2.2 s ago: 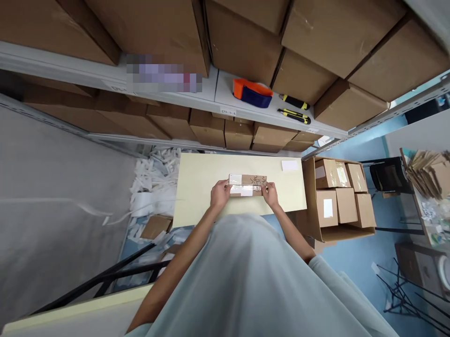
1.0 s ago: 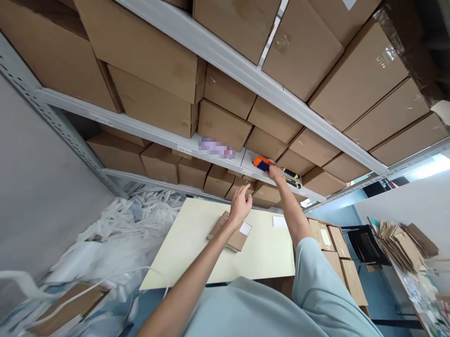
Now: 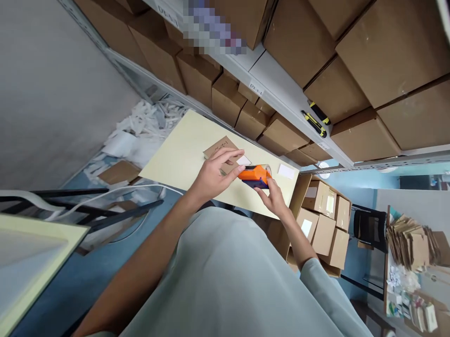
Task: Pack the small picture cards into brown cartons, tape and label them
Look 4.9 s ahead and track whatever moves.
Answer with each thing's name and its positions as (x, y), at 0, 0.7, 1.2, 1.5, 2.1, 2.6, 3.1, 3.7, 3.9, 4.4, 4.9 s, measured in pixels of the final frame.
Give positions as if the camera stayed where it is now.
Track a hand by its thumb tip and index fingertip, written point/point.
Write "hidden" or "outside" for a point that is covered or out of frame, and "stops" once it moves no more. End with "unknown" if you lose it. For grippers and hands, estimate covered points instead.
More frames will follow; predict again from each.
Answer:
small brown carton: (223, 153) (223, 153) (223, 153) (223, 153) (226, 154) (238, 160) (238, 167) (233, 169) (234, 170) stops
orange and blue tape dispenser: (255, 176) (267, 196) (264, 189) (262, 189) (257, 195) (269, 205) (261, 183) (240, 199) (257, 201) (259, 181) (244, 192)
left hand: (243, 166)/(245, 153) (216, 194)/(217, 196) (216, 181)/(215, 182) (217, 171)/(218, 171) (234, 167)/(218, 162) (236, 174)/(225, 162) (226, 166)/(216, 152) (245, 169)/(237, 153) (242, 172)/(238, 155) (242, 180)/(242, 162) (241, 189)/(240, 184)
right hand: (254, 189)/(256, 183) (266, 206)/(268, 204) (263, 198)/(264, 196) (260, 196)/(262, 195) (257, 202)/(258, 201) (270, 210)/(272, 211) (269, 188)/(265, 186) (251, 203)/(244, 197) (266, 205)/(261, 200) (268, 187)/(264, 181) (254, 197)/(248, 191)

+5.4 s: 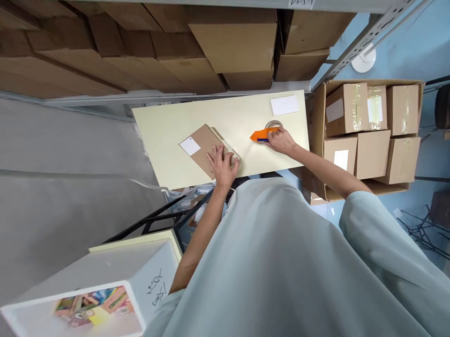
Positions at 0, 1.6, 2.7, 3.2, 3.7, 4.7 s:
small brown carton: (208, 152) (180, 166) (209, 153) (212, 154) (216, 143) (238, 134)
orange and blue tape dispenser: (266, 134) outside outside stops
left hand: (237, 159)/(235, 156) (123, 50)/(89, 0) (219, 166)/(210, 162) (195, 137)/(173, 130) (211, 145)/(201, 139) (222, 154)/(219, 146)
right hand: (267, 141)/(272, 135) outside (215, 151)/(224, 144) unknown

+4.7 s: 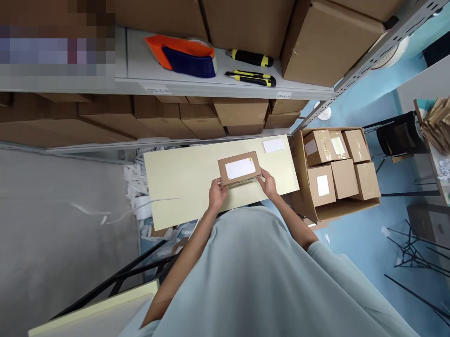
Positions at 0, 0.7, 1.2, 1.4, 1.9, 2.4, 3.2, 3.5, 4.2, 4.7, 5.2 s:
white adhesive label with yellow mark: (274, 145) (274, 145) (271, 147) (273, 143) (259, 143) (259, 145) (243, 177) (227, 172) (218, 178) (208, 205) (197, 194)
left hand: (226, 187)/(224, 181) (266, 150)/(260, 142) unknown
right hand: (258, 178)/(257, 168) (279, 146)/(280, 145) (280, 147)/(279, 148) (281, 144)/(278, 146) (267, 149)/(263, 141) (263, 149)/(263, 142) (240, 179)/(247, 182) (223, 174)/(237, 180) (213, 180)/(228, 182) (202, 204)/(211, 201) (214, 190)/(222, 191)

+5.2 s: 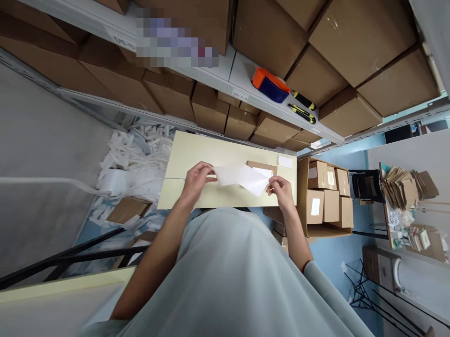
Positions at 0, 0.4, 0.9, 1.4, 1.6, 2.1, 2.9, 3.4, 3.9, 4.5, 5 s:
white adhesive label with yellow mark: (256, 180) (262, 171) (242, 159) (261, 180) (267, 178) (273, 173) (269, 177) (268, 183) (264, 175) stops
right hand: (269, 180)/(269, 183) (266, 176)/(267, 180) (252, 170)/(252, 173) (257, 187)/(254, 190) (263, 188)/(260, 191) (273, 186)/(270, 188) (299, 171)/(295, 172) (277, 182)/(275, 185) (269, 171)/(267, 172) (268, 170)/(265, 171) (265, 168)/(263, 170)

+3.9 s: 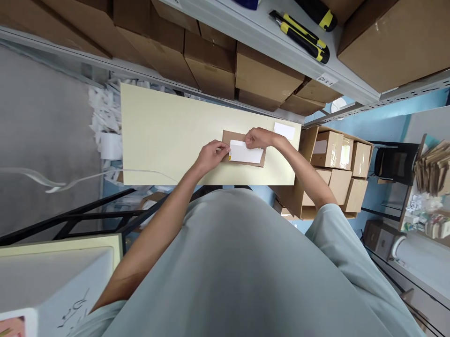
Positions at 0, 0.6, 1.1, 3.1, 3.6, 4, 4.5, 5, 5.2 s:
small brown carton: (244, 150) (244, 150) (244, 150) (248, 153) (265, 187) (306, 190) (331, 158) (316, 150) (315, 149)
left hand: (230, 149)/(229, 150) (230, 147)/(230, 149) (229, 147)/(231, 149) (239, 161)/(233, 151) (256, 181)/(253, 173) (305, 181)/(304, 169) (336, 146)/(336, 140) (316, 144)/(317, 137) (314, 149)/(316, 143)
right hand: (251, 147)/(249, 149) (251, 145)/(249, 147) (250, 141)/(248, 144) (262, 168)/(265, 159) (274, 200)/(276, 195) unknown

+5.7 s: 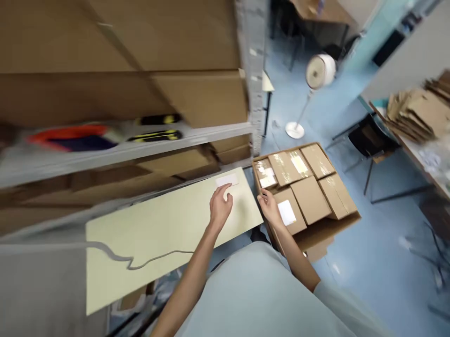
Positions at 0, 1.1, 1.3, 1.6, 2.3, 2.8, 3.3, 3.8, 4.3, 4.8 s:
right hand: (257, 196)/(258, 190) outside outside outside outside outside outside/(63, 311) (23, 292)/(65, 264) outside outside

